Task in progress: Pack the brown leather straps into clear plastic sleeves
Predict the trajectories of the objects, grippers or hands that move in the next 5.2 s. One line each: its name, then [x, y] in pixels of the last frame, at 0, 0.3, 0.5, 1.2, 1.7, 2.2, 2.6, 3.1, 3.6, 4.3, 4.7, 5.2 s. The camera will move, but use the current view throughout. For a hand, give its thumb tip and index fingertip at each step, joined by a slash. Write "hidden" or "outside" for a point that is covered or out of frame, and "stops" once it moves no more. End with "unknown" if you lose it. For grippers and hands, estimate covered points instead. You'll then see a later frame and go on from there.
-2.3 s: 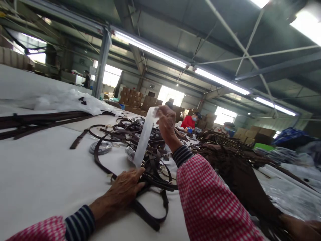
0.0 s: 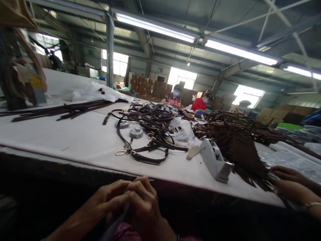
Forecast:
clear plastic sleeve: [118, 220] [146, 193] [151, 201] [147, 209] [139, 193] [142, 196] [145, 189] [137, 166] [153, 177] [158, 188] [155, 185] [157, 181]
brown leather strap with clasps: [135, 155] [135, 155] [135, 155] [135, 155] [135, 155] [135, 155] [135, 155] [152, 142] [185, 144] [190, 128] [184, 128] [183, 130]
left hand: [133, 193]/[137, 189] [144, 194]/[140, 197] [146, 199]/[143, 206] [135, 218]/[139, 225] [144, 198]/[143, 208] [147, 205]/[143, 204] [147, 189]/[141, 201] [140, 148]/[141, 150] [157, 147]/[155, 150] [160, 188]/[157, 193] [158, 184]/[156, 190] [159, 182]/[157, 187]
right hand: [131, 195]/[123, 201] [158, 180]/[158, 172] [165, 183]/[157, 183] [154, 196]/[154, 194] [150, 187]/[149, 182] [143, 189]/[144, 197] [148, 170]/[150, 171] [163, 147]/[163, 150] [186, 159]/[187, 162] [187, 125]/[191, 128] [180, 126]/[184, 128] [178, 131]/[181, 133]

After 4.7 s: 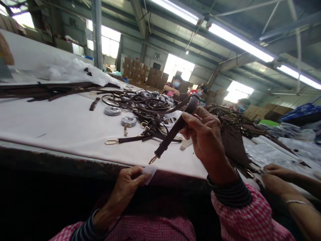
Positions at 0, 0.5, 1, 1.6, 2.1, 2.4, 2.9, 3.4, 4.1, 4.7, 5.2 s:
clear plastic sleeve: [148, 175] [150, 171] [145, 183] [150, 184] [156, 179] [157, 169] [158, 164] [161, 159] [160, 183] [153, 187] [153, 179]
brown leather strap with clasps: [185, 117] [183, 119] [181, 124] [182, 126] [189, 131] [192, 133] [191, 136] [194, 133] [197, 139] stops
left hand: [151, 174]/[149, 179] [153, 171]/[150, 176] [153, 173]/[153, 179] [162, 176]/[160, 182] [174, 187]/[163, 180] [172, 173]/[160, 171] [164, 163]/[158, 166] [176, 163]/[168, 156] [176, 170]/[169, 185] [168, 187]/[155, 189] [169, 177]/[157, 181]
right hand: [182, 114]/[186, 116] [179, 119]/[182, 121] [180, 125]/[180, 124] [181, 128]/[180, 126] [186, 135]/[185, 133] [187, 136]/[187, 136] [186, 136]/[186, 138] [189, 135]/[189, 136] [196, 141]/[194, 139] [193, 140]/[192, 139] [194, 136]/[194, 136]

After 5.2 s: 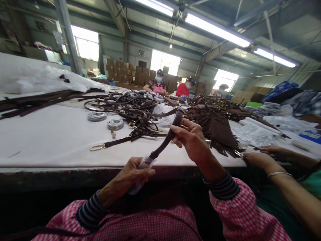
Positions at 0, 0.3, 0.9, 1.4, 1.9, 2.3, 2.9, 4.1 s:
clear plastic sleeve: [140, 175] [141, 179] [143, 168] [136, 176] [131, 184] [132, 181] [137, 178] [132, 173]
brown leather strap with clasps: [174, 129] [172, 127] [170, 126] [161, 136] [154, 143] [148, 148] [155, 141] [155, 146]
left hand: [155, 171]/[146, 177] [159, 169]/[149, 176] [161, 161]/[149, 168] [162, 162]/[151, 170] [160, 164]/[154, 170] [156, 167]/[144, 176] [159, 166]/[154, 172] [136, 156]/[140, 168]
right hand: [171, 127]/[173, 127] [169, 128]/[170, 128] [165, 128]/[168, 129] [157, 145]/[157, 144] [151, 153]/[150, 150] [151, 135]/[153, 137] [149, 151]/[152, 146] [143, 151]/[134, 150]

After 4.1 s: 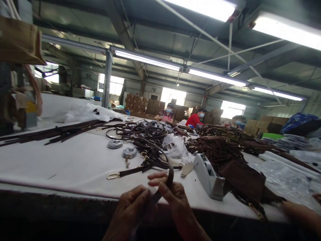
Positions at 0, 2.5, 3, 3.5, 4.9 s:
clear plastic sleeve: [148, 208] [147, 166] [167, 143] [161, 153] [191, 176]
brown leather strap with clasps: [169, 179] [170, 117] [173, 121] [163, 150] [184, 163]
left hand: [153, 188]/[154, 203] [161, 121]/[156, 133] [196, 75]/[192, 85] [191, 73]/[189, 73] [164, 168]/[160, 182]
right hand: [160, 184]/[151, 182] [206, 66]/[199, 79] [209, 12]/[185, 42] [178, 62]/[162, 70] [185, 163]/[178, 156]

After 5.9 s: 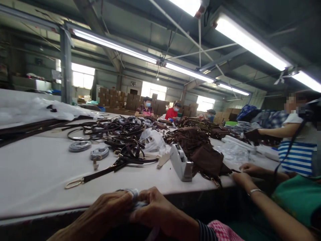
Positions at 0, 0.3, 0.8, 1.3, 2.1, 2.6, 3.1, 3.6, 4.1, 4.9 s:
clear plastic sleeve: [136, 203] [135, 205] [128, 173] [129, 166] [128, 148] [142, 132] [152, 156] [158, 209] [159, 182] [155, 199]
brown leather strap with clasps: [135, 203] [134, 205] [127, 172] [129, 165] [123, 148] [141, 132] [150, 154] [156, 211] [158, 182] [154, 201]
right hand: [128, 220]/[130, 213] [136, 213]/[138, 196] [132, 163]/[127, 162] [130, 175]/[122, 186] [150, 163]/[152, 163] [177, 147]/[179, 151] [180, 208]/[178, 189] [171, 193]/[163, 187] [160, 205]/[150, 219] [159, 190]/[158, 193]

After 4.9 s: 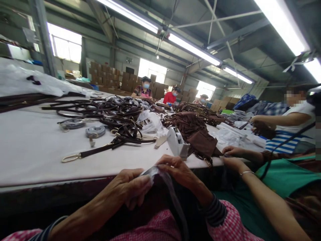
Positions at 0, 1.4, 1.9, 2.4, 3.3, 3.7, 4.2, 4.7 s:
clear plastic sleeve: [153, 174] [146, 167] [134, 158] [131, 152] [131, 159] [129, 157] [133, 155] [134, 154]
brown leather strap with clasps: [152, 175] [146, 168] [134, 159] [131, 153] [131, 159] [129, 157] [133, 155] [134, 154]
left hand: [152, 174]/[147, 193] [143, 164]/[134, 179] unknown
right hand: [158, 166]/[156, 169] [154, 162]/[154, 168] [139, 157]/[140, 159] [138, 152]/[137, 153] [138, 167]/[133, 158] [136, 161]/[135, 159] [136, 161]/[135, 158] [140, 161]/[136, 152]

